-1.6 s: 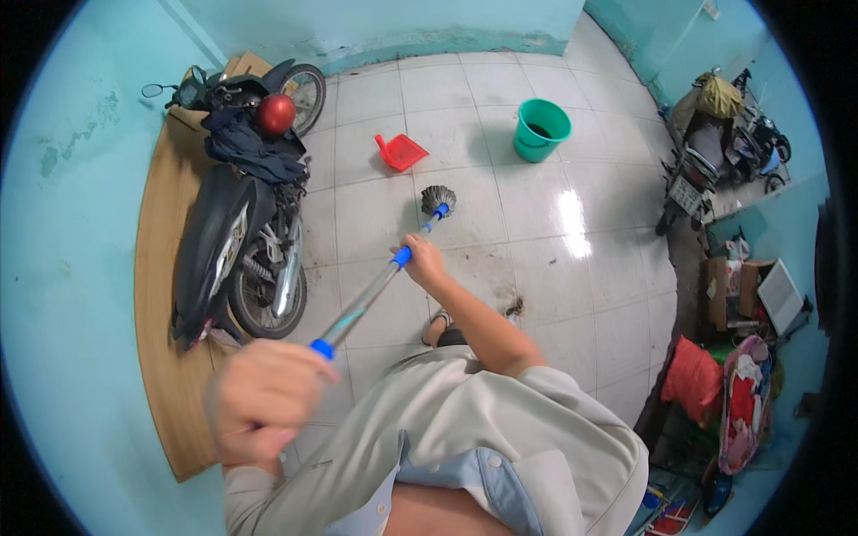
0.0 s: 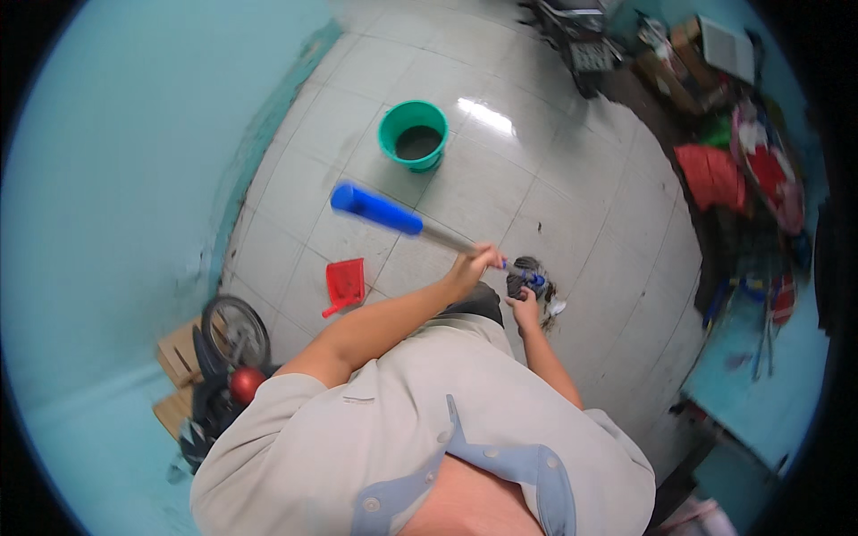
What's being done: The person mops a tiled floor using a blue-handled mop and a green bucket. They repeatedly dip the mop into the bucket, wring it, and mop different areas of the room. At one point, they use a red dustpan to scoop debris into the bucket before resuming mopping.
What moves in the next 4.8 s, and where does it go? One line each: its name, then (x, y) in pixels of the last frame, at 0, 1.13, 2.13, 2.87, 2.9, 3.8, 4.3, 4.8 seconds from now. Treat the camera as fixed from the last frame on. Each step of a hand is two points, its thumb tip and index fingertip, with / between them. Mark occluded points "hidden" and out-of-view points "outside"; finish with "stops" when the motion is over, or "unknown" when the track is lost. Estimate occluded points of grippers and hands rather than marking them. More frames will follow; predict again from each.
blue-handled mop: (472, 251) (337, 121) (269, 133) (260, 103) (260, 104) (283, 109) (283, 125) (287, 132)
right hand: (504, 296)/(519, 288) (473, 153)/(463, 158) (314, 123)/(312, 126) (324, 107)/(321, 114) (325, 108)/(321, 114) (345, 110)/(344, 114) (342, 114)/(341, 118) (357, 126)/(362, 127)

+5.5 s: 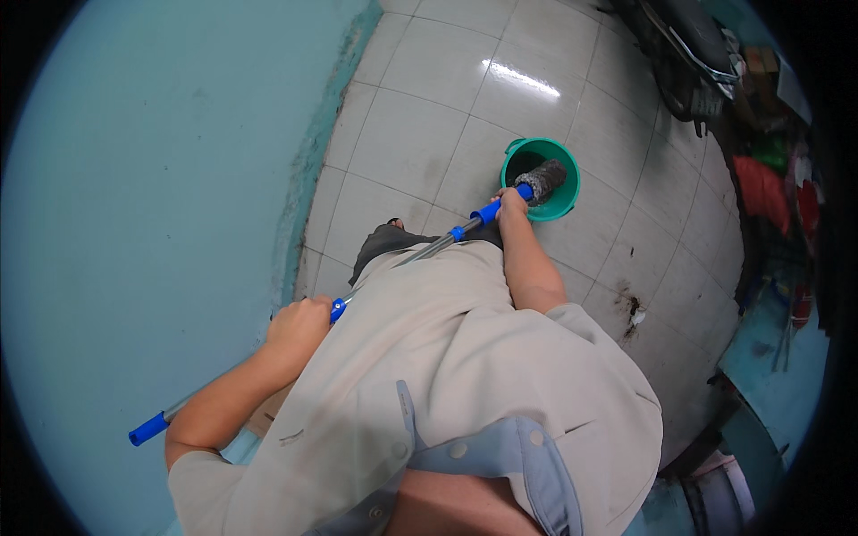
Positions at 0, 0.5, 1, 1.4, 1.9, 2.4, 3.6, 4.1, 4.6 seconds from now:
blue-handled mop: (442, 244) (435, 237) (425, 220) (402, 160) (483, 193) (543, 268) (546, 341) (548, 313) (605, 337)
red dustpan: (463, 327) (463, 327) (463, 327) (463, 327) (463, 327) (463, 327) (463, 327) (467, 337) (552, 392)
left hand: (336, 325)/(319, 320) (330, 316)/(314, 310) (315, 294)/(303, 287) (328, 333)/(327, 324) (336, 390)/(361, 313) unknown
right hand: (497, 192)/(503, 195) (495, 190)/(498, 194) (492, 173)/(491, 176) (500, 160)/(500, 164) (507, 155)/(485, 156) (522, 207)/(489, 191) (461, 344)/(458, 357) (455, 351)/(456, 355) (537, 416)/(531, 416)

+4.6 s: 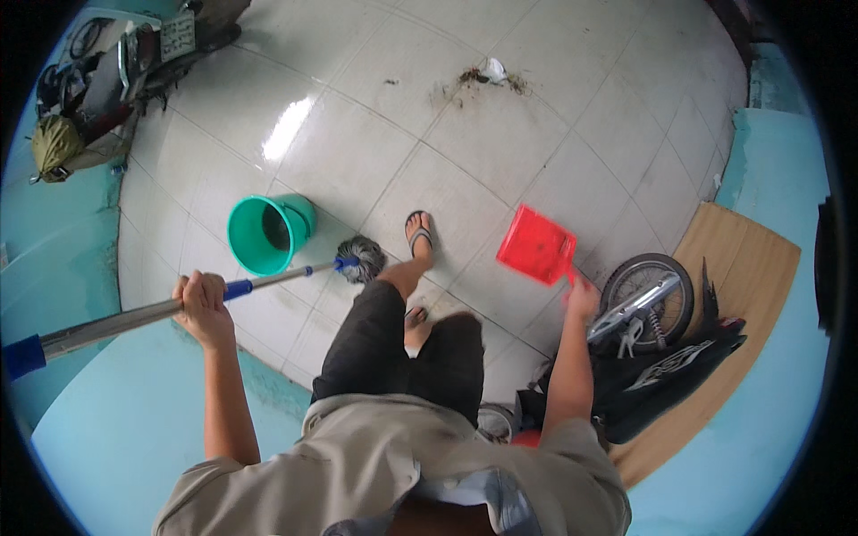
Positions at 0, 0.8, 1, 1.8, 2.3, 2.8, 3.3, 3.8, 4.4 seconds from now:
blue-handled mop: (275, 279) (293, 314) (292, 349) (326, 362) (273, 371) (259, 395) (253, 374) (260, 358) (269, 356)
red dustpan: (539, 248) (598, 124) (583, 100) (334, 99) (205, 143) (209, 208) (220, 209) (273, 196) (274, 212)
left hand: (194, 275)/(196, 305) (174, 403)/(191, 411) (190, 453)/(203, 458) (271, 496)/(285, 500) (281, 458)/(295, 458) (275, 453)/(290, 452) (254, 447)/(269, 448) (254, 450)/(269, 452) (257, 457)/(273, 459)
right hand: (576, 275)/(578, 279) (637, 120)/(640, 132) (627, 95)/(630, 103) (373, 48)/(377, 52) (195, 89)/(202, 83) (224, 196)/(205, 196) (249, 185)/(228, 192) (329, 164)/(322, 161) (327, 183)/(326, 180)

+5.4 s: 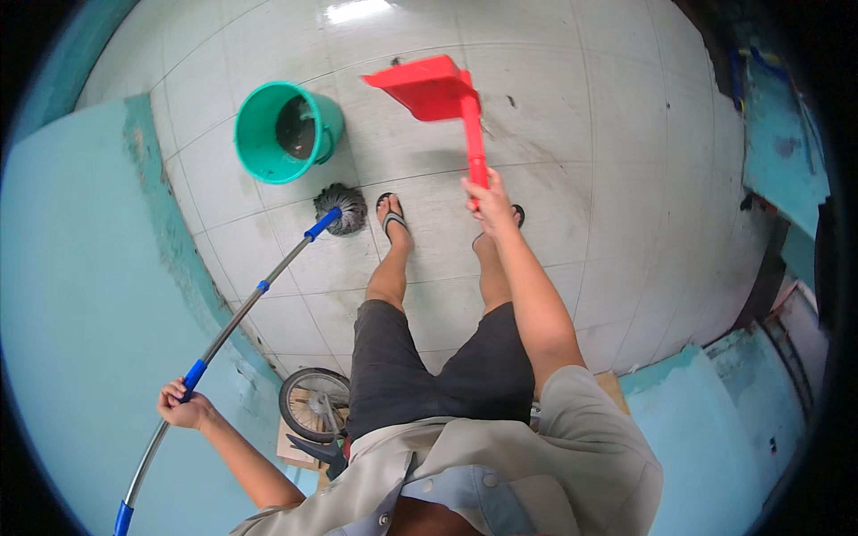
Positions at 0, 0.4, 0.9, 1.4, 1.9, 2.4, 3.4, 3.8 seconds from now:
blue-handled mop: (255, 297) (250, 292) (239, 312) (262, 312) (238, 308) (232, 316) (236, 305) (257, 275)
red dustpan: (433, 91) (591, 223) (572, 196) (397, 49) outside (194, 83) outside outside
left hand: (160, 393)/(173, 399) (150, 395)/(162, 405) (150, 409)/(160, 419) (171, 414)/(183, 425) (178, 403)/(191, 412) (194, 411)/(207, 419) (230, 428)/(246, 428) (250, 412)/(261, 409)
right hand: (467, 181)/(473, 176) (607, 258)/(606, 258) (608, 227)/(607, 231) (443, 57)/(444, 61) outside (275, 61)/(245, 40) outside outside

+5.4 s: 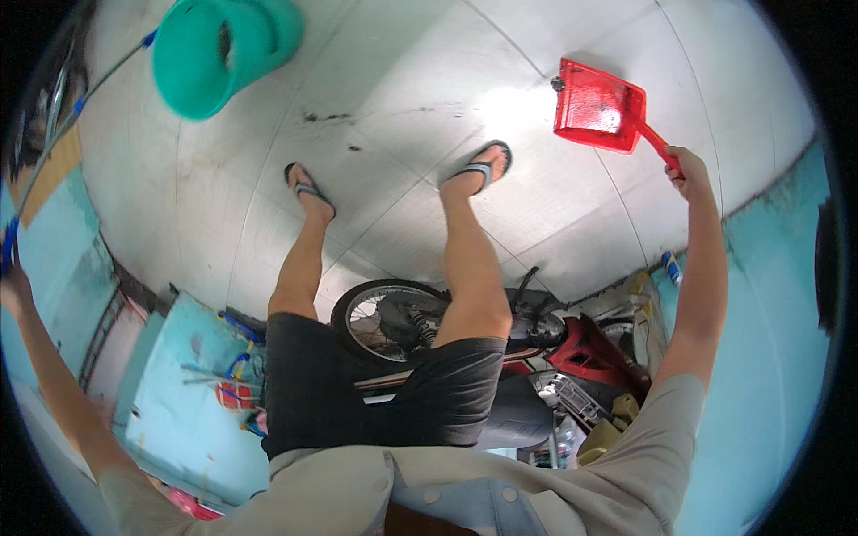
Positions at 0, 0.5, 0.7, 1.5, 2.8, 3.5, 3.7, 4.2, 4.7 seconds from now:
blue-handled mop: hidden hidden hidden (29, 232) (49, 167) (47, 169) (44, 162) (46, 158) (46, 166)
red dustpan: (601, 109) (405, 97) (367, 110) (354, 133) (331, 132) stops
right hand: (665, 144)/(667, 152) (455, 106)/(459, 117) (409, 131)/(416, 138) (387, 161)/(392, 156) (356, 168)/(355, 175) (361, 165)/(377, 167) (354, 165)/(382, 161) (350, 165)/(363, 159) (348, 169)/(364, 159)

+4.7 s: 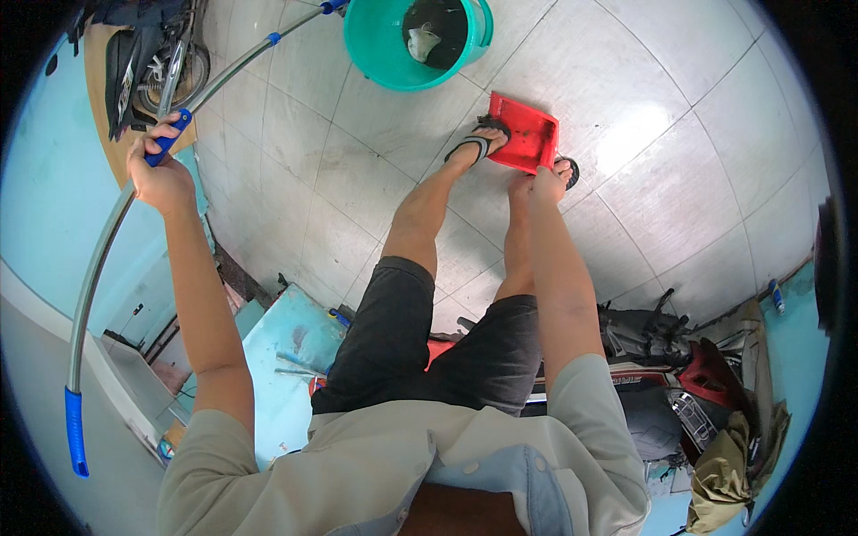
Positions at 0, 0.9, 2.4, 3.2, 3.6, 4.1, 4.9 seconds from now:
blue-handled mop: (237, 66) (233, 66) (171, 126) (190, 79) (213, 20) (177, 33) hidden
red dustpan: (526, 135) (529, 129) (416, 24) (660, 37) (660, 18) outside hidden
left hand: (141, 144)/(152, 151) (141, 143)/(153, 149) (157, 138)/(164, 145) (146, 141)/(155, 147) (135, 99)/(144, 104) (153, 71)/(162, 74) unknown
right hand: (539, 170)/(549, 164) (552, 171)/(560, 169) (460, 127)/(481, 103) (672, 79)/(671, 85) (708, 72)/(689, 79) (723, 31)/(725, 53) unknown

